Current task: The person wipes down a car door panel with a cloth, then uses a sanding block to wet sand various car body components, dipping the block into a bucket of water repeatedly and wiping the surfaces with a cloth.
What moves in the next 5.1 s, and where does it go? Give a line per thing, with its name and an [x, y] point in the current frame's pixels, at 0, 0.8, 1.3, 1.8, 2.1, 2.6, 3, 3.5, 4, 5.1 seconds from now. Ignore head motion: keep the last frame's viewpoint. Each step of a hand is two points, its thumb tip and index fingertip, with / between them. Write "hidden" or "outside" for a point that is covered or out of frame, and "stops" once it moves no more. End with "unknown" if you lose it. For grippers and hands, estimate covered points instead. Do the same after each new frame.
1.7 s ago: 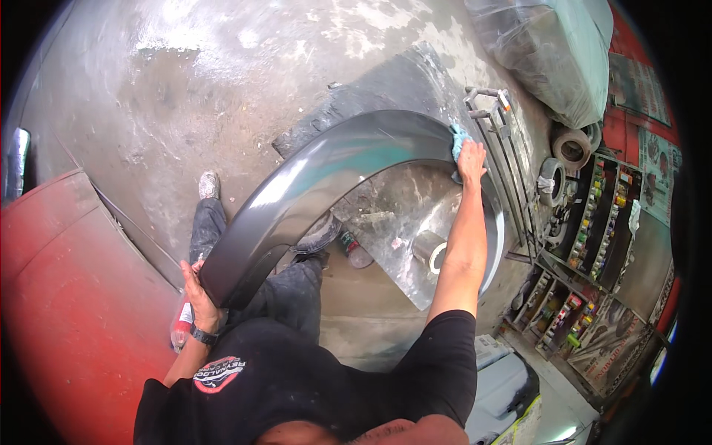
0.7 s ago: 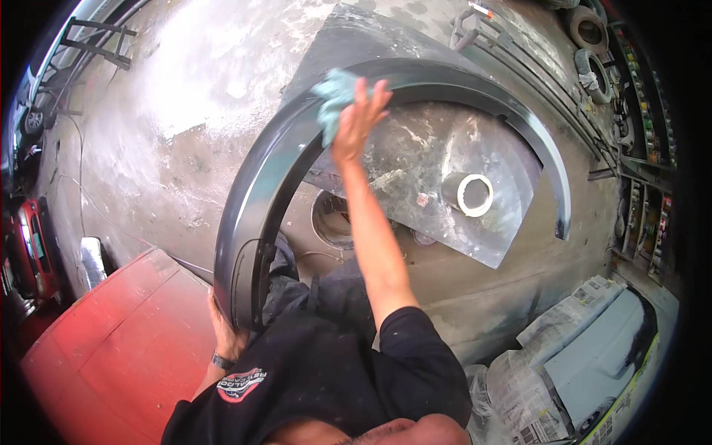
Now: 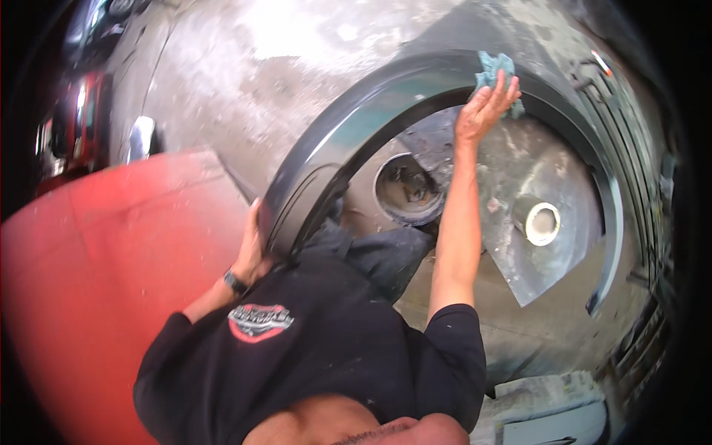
dark curved fender flare: [417, 80] [372, 72] [334, 80] [318, 85] [315, 84] [351, 64] [438, 60] [464, 64] [505, 81] [544, 61]
light blue cloth: [496, 73] [358, 173] [296, 158] [277, 195] [298, 160] [325, 194] [354, 106] [543, 80] [553, 226] [563, 261]
left hand: [253, 201]/[285, 199] [260, 177]/[292, 180] [263, 172]/[287, 176] [266, 166]/[287, 176] [264, 172]/[290, 185] [240, 188]/[292, 174] [251, 196]/[297, 193] [247, 187]/[294, 193] [286, 153]/[315, 176] [576, 285]/[585, 278]
right hand: [486, 88]/[502, 72] [361, 184]/[367, 170] [312, 191]/[290, 171] [300, 222]/[279, 203] [292, 140]/[284, 130] [263, 219]/[260, 197] [346, 88]/[359, 81] [556, 59]/[560, 69] [594, 223]/[580, 204] [573, 212]/[548, 172]

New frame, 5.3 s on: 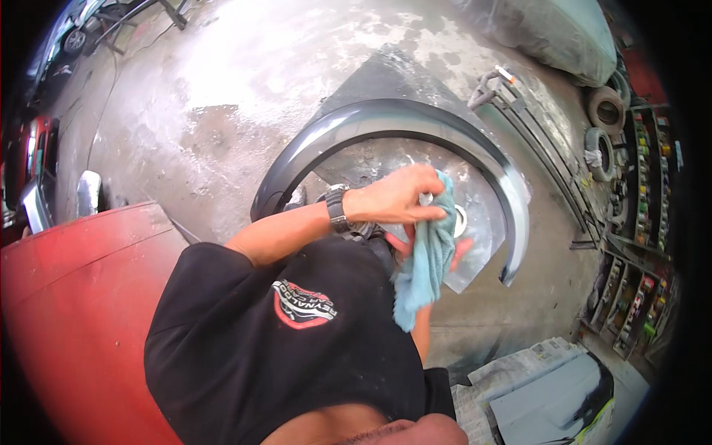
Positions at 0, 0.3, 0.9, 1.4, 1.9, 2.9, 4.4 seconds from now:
dark curved fender flare: [395, 117] [403, 115] [365, 116] [438, 109] [432, 113] [457, 147] [493, 98]
light blue cloth: [428, 250] [420, 249] [418, 263] [328, 90] [481, 141] [440, 111] [530, 194]
left hand: [439, 216]/[440, 200] [333, 142]/[306, 125] [288, 142]/[288, 155] [259, 139]/[261, 161] [243, 153]/[244, 178] [262, 138]/[267, 156] [246, 97]/[250, 118]
right hand: [468, 239]/[435, 202] [464, 236]/[427, 206] [434, 270]/[421, 265] [313, 142]/[327, 104] [487, 97]/[479, 103] [435, 127]/[446, 125] [568, 205]/[560, 185]

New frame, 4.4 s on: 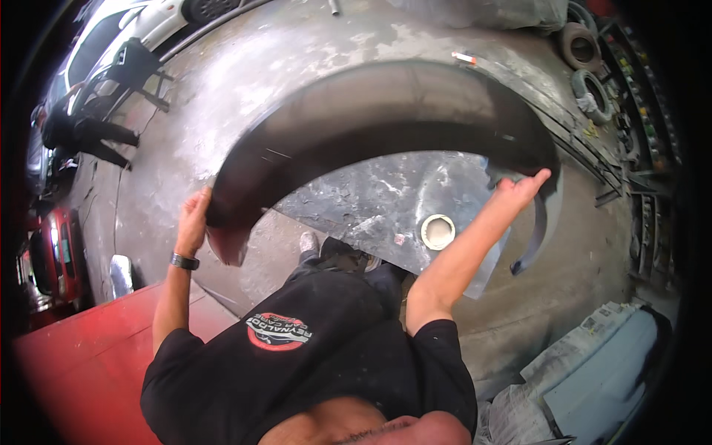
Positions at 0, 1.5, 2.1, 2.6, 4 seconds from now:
dark curved fender flare: [389, 109] [275, 123] [351, 62] [549, 8] [326, 108]
light blue cloth: [503, 175] [359, 148] [392, 128] outside [501, 149]
left hand: [204, 191]/[215, 206] [261, 10]/[260, 58] [139, 39]/[132, 87] [89, 69]/[96, 119] [81, 220]/[81, 243]
right hand: [547, 168]/[533, 149] [494, 108]/[445, 41] [528, 137]/[503, 86] [271, 94]/outside [533, 116]/[525, 105]

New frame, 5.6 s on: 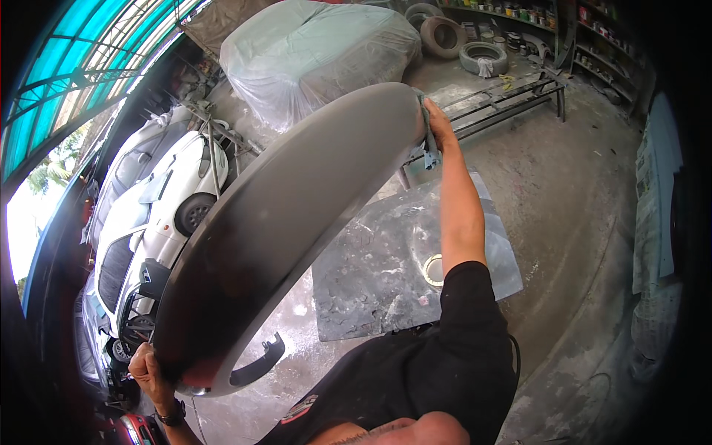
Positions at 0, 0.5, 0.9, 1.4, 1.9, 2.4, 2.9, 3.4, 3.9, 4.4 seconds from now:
dark curved fender flare: [261, 228] [218, 184] [174, 173] [180, 193] [219, 226] [238, 253] [228, 263] [227, 229] [204, 221] [223, 219]
light blue cloth: [428, 139] [330, 150] [349, 105] [432, 122] [459, 98] [508, 151] [250, 198] [372, 123] [235, 179] [326, 97]
left hand: [148, 352]/[155, 367] [144, 310]/[159, 325] [117, 312]/[138, 319] [107, 328]/[122, 345] [120, 334]/[133, 345] [142, 316]/[145, 336] [160, 293]/[155, 317] [141, 321]/[142, 340] [138, 283]/[140, 306] [148, 292]/[150, 315]
right hand: [424, 98]/[414, 96] [372, 104]/[348, 99] [385, 63]/[358, 51] [430, 73]/[411, 75] [486, 69]/[477, 75] [510, 118]/[510, 121] [246, 301]/[250, 250] [370, 122]/[376, 95] [223, 194]/[207, 161] [334, 97]/[323, 75]

